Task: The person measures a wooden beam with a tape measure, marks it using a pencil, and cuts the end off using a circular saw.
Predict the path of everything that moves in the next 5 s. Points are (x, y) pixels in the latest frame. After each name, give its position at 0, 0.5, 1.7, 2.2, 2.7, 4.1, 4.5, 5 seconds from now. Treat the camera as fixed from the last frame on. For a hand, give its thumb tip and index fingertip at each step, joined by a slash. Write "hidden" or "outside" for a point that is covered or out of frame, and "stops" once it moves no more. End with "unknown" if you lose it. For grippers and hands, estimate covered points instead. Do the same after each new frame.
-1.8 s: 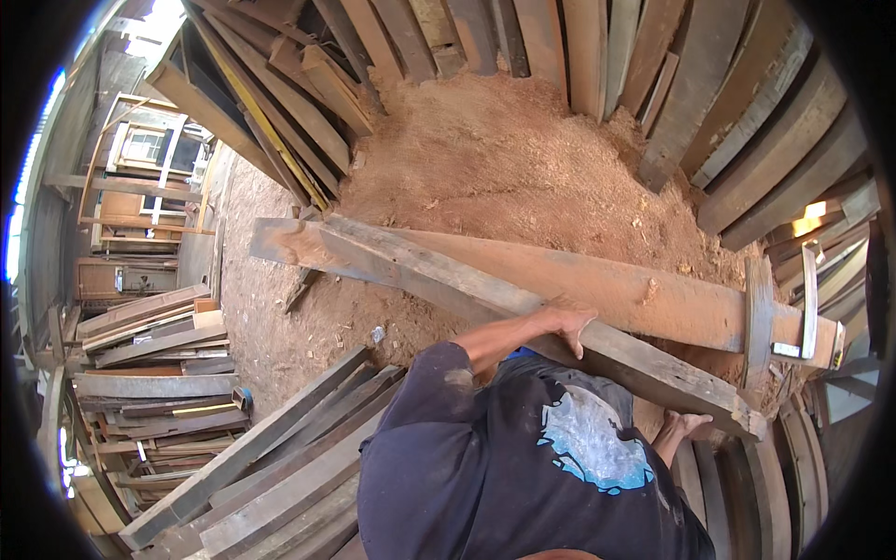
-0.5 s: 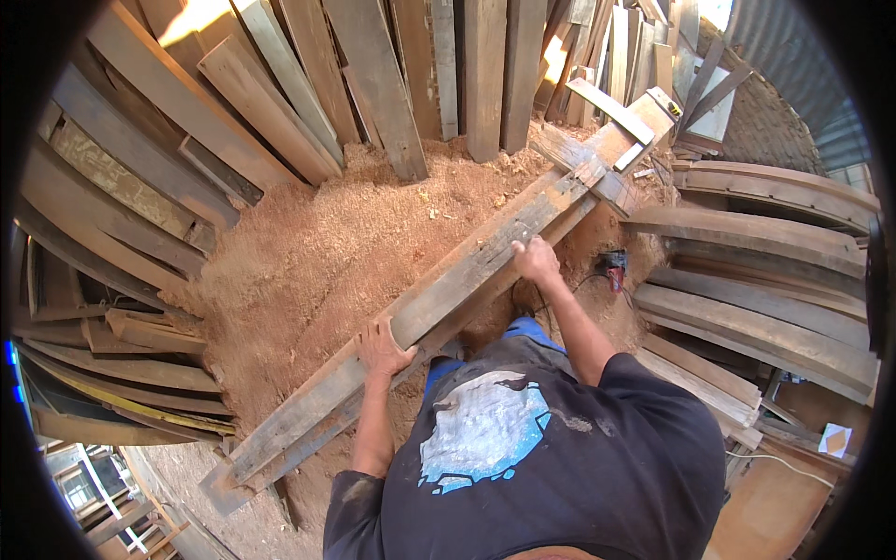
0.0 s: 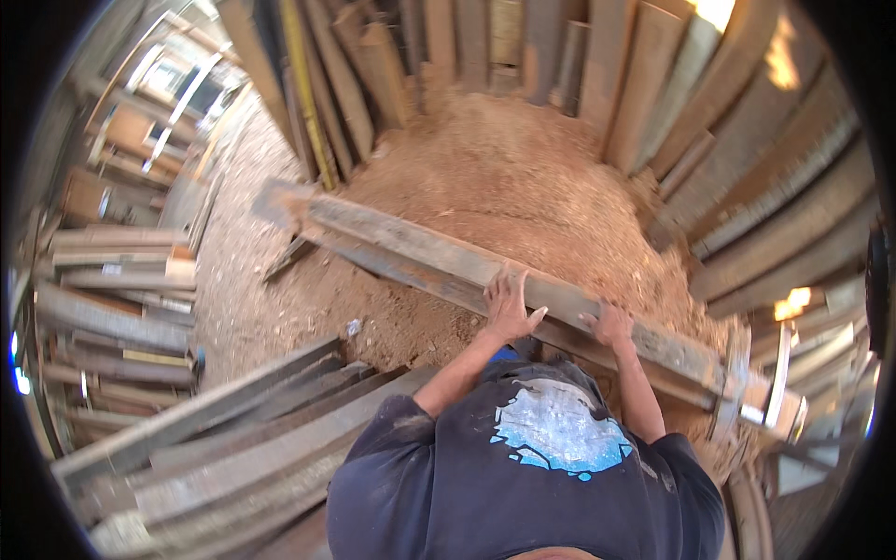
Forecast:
weathered wooden beam: (521, 291) (475, 277) (395, 250) (435, 262) (476, 280) (524, 291) (517, 287) (527, 319)
left hand: (541, 309)/(522, 267) (392, 281)/(383, 289) (323, 231)/(318, 233) (361, 201)/(349, 193) (451, 292)/(464, 259) (471, 268)/(469, 258) (435, 291)/(468, 246) (418, 311)/(452, 268)
right hand: (581, 319)/(600, 300) (569, 292)/(582, 286) (471, 304)/(485, 267) (454, 295)/(471, 260) (540, 316)/(555, 271) (541, 281)/(571, 278) (533, 277)/(562, 275) (514, 307)/(545, 303)

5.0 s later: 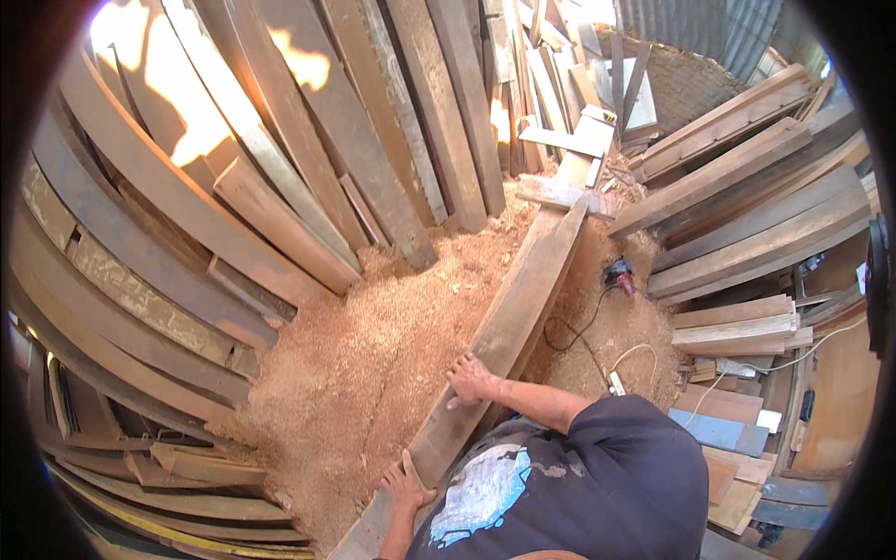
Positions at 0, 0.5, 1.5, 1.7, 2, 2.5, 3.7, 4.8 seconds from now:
weathered wooden beam: (465, 396) (459, 381) (508, 333) (506, 325) (489, 362) (458, 429) (464, 428) (418, 424)
yellow and black tape measure: (609, 116) (609, 116) (609, 116) (609, 116) (609, 116) (609, 116) (607, 117) (543, 326)
left hand: (436, 492)/(401, 452) (490, 417)/(459, 390) (545, 265)/(528, 231) (544, 267)/(529, 256) (539, 280)/(519, 277) (530, 301)/(509, 293) (540, 298)/(510, 287) (533, 341)/(535, 338)
right hand: (451, 406)/(454, 376) (498, 366)/(496, 345) (621, 313)/(627, 320) (624, 258)/(629, 260) (615, 167)/(619, 167) (604, 137)/(603, 133) (600, 124)/(610, 124) (542, 329)/(525, 328)

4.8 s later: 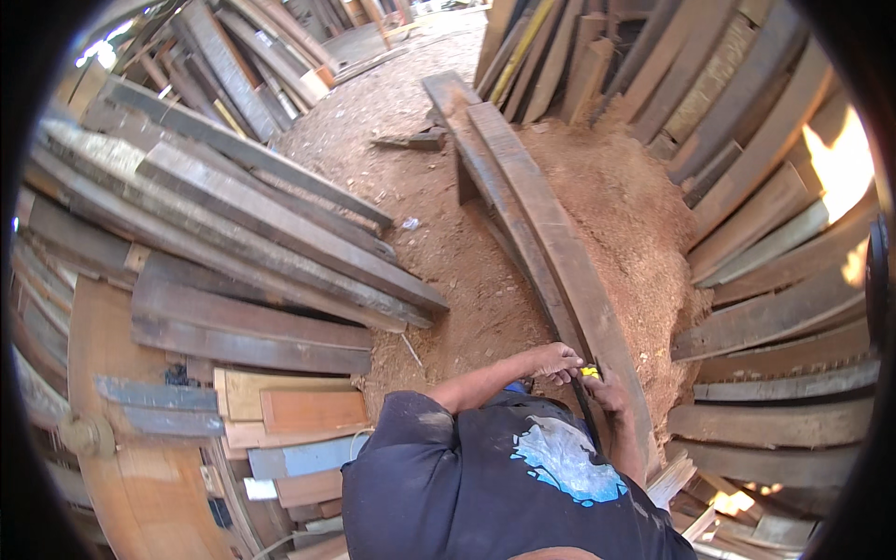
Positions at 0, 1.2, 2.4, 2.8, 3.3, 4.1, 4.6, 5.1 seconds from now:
weathered wooden beam: (566, 259) (566, 259) (566, 259) (503, 238) (499, 229) (500, 227) (494, 221) (495, 216)
yellow and black tape measure: (591, 372) (624, 336) (535, 102) (534, 99) (535, 125) (523, 139) (518, 122) (518, 122)
left hand: (580, 363)/(579, 370) (538, 220)/(533, 215) (465, 132)/(463, 135) (485, 123)/(466, 112) (489, 125)/(477, 107) (487, 125)/(477, 116) (471, 122)/(467, 117) (467, 122)/(464, 119)
right hand: (584, 376)/(591, 369) (611, 349)/(616, 341) (538, 117)/(529, 111) (536, 116)/(529, 111) (530, 134)/(532, 142) (514, 145)/(516, 156) (511, 132)/(514, 141) (511, 132)/(514, 140)

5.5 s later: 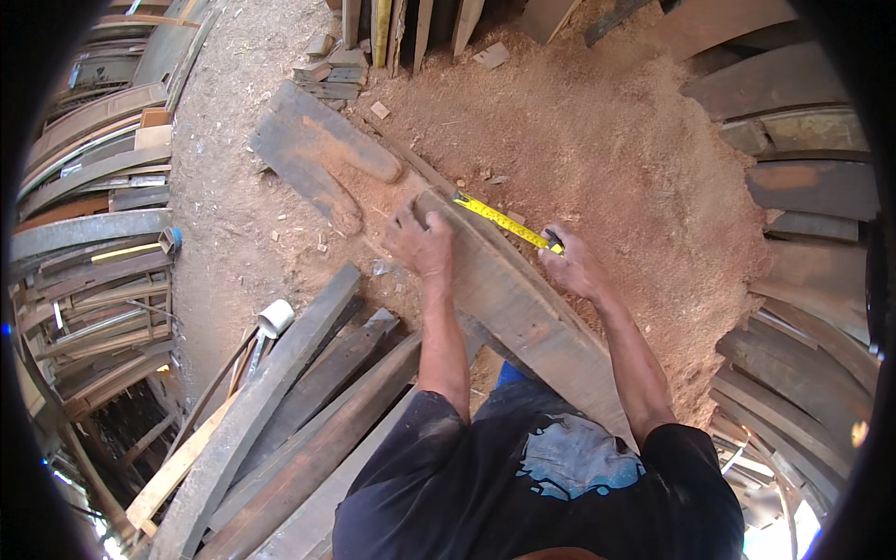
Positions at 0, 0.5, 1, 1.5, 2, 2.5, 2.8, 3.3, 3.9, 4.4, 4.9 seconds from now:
weathered wooden beam: (532, 322) (550, 320) (550, 320) (550, 320) (550, 320) (550, 320) (550, 320) (550, 320) (550, 320) (598, 344) (600, 341)
yellow and black tape measure: (553, 244) (509, 203) (480, 175) (479, 173) (515, 223) (584, 273) (602, 317) (601, 310) (666, 354) (664, 411) (668, 404)
left hand: (431, 215)/(408, 200) (432, 257)/(412, 246) (405, 243)/(406, 242) (406, 246)/(408, 248) (408, 247)/(408, 246) (510, 293)/(492, 258) (481, 313)/(470, 302) (556, 344)/(532, 326) (595, 394)/(622, 375) (581, 391)/(634, 380) (601, 387)/(634, 361)
right hand: (540, 250)/(546, 237) (516, 217)/(511, 200) (492, 183)/(472, 170) (491, 181)/(471, 168) (512, 228)/(512, 214) (574, 281)/(575, 270) (601, 330)/(600, 311) (600, 324)/(598, 304) (656, 361)/(660, 354) (656, 417)/(660, 411) (664, 406)/(670, 397)

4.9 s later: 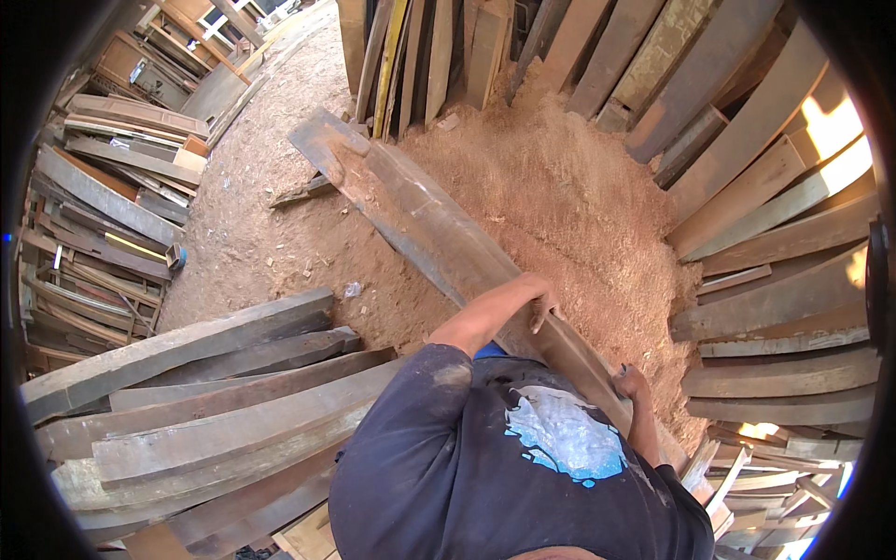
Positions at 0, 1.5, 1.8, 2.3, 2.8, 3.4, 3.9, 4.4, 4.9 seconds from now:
weathered wooden beam: (532, 319) (577, 352) (564, 357) (561, 339) (526, 305) (475, 249) stops
yellow and black tape measure: (622, 375) hidden hidden hidden (633, 362) (496, 251) (479, 173) (452, 142) (451, 147)
left hand: (526, 328)/(559, 311) (516, 315)/(545, 296) (511, 323)/(539, 301) (540, 313)/(547, 284) (536, 319)/(544, 284) (493, 253)/(496, 256) (397, 205)/(394, 204) (388, 196)/(388, 201) (385, 197)/(385, 201)
right hand: (616, 376)/(622, 371) (620, 390)/(619, 386) (608, 392)/(612, 386) (616, 376)/(617, 369) (643, 342)/(632, 345) (483, 257)/(492, 237) (478, 179)/(471, 171) (459, 147)/(445, 144) (459, 153)/(445, 149)

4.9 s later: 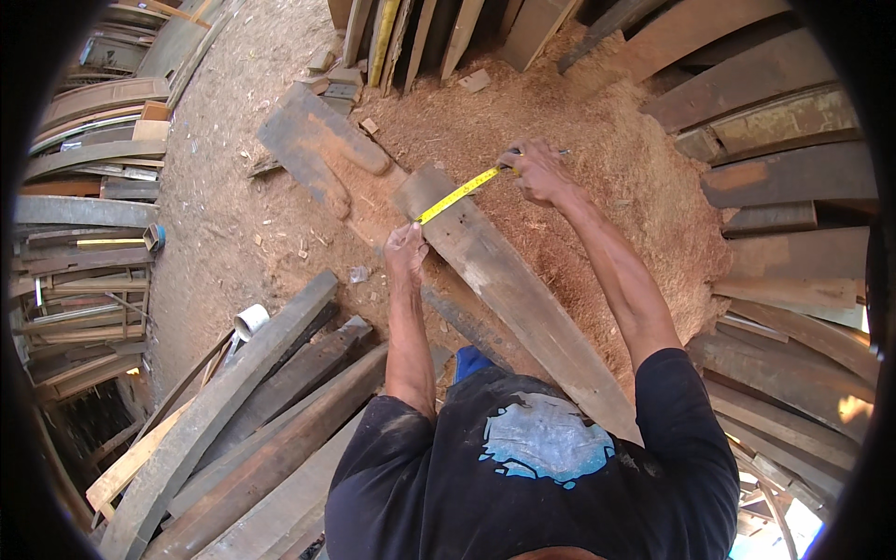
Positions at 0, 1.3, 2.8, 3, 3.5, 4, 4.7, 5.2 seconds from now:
weathered wooden beam: (525, 301) (562, 376) (594, 397) (595, 397) (584, 389) (591, 392) (588, 390) (587, 372)
yellow and black tape measure: (508, 160) (606, 447) (579, 447) (584, 445) (582, 440) (584, 440) (582, 445) (585, 450)
pencil: (561, 153) (610, 425) hidden hidden hidden hidden hidden hidden
left hand: (414, 224)/(413, 225) (568, 378)/(574, 347) (546, 387)/(574, 346) (546, 382)/(572, 339) (554, 391)/(578, 351) (580, 384)/(583, 340) (568, 382)/(580, 338) (586, 372)/(583, 344)
right hand: (523, 176)/(501, 164) (616, 441)/(616, 433) (598, 441)/(592, 437) (598, 440)/(594, 438) (598, 436)/(591, 436) (602, 434)/(596, 435) (601, 437)/(595, 436) (605, 449)/(599, 440)

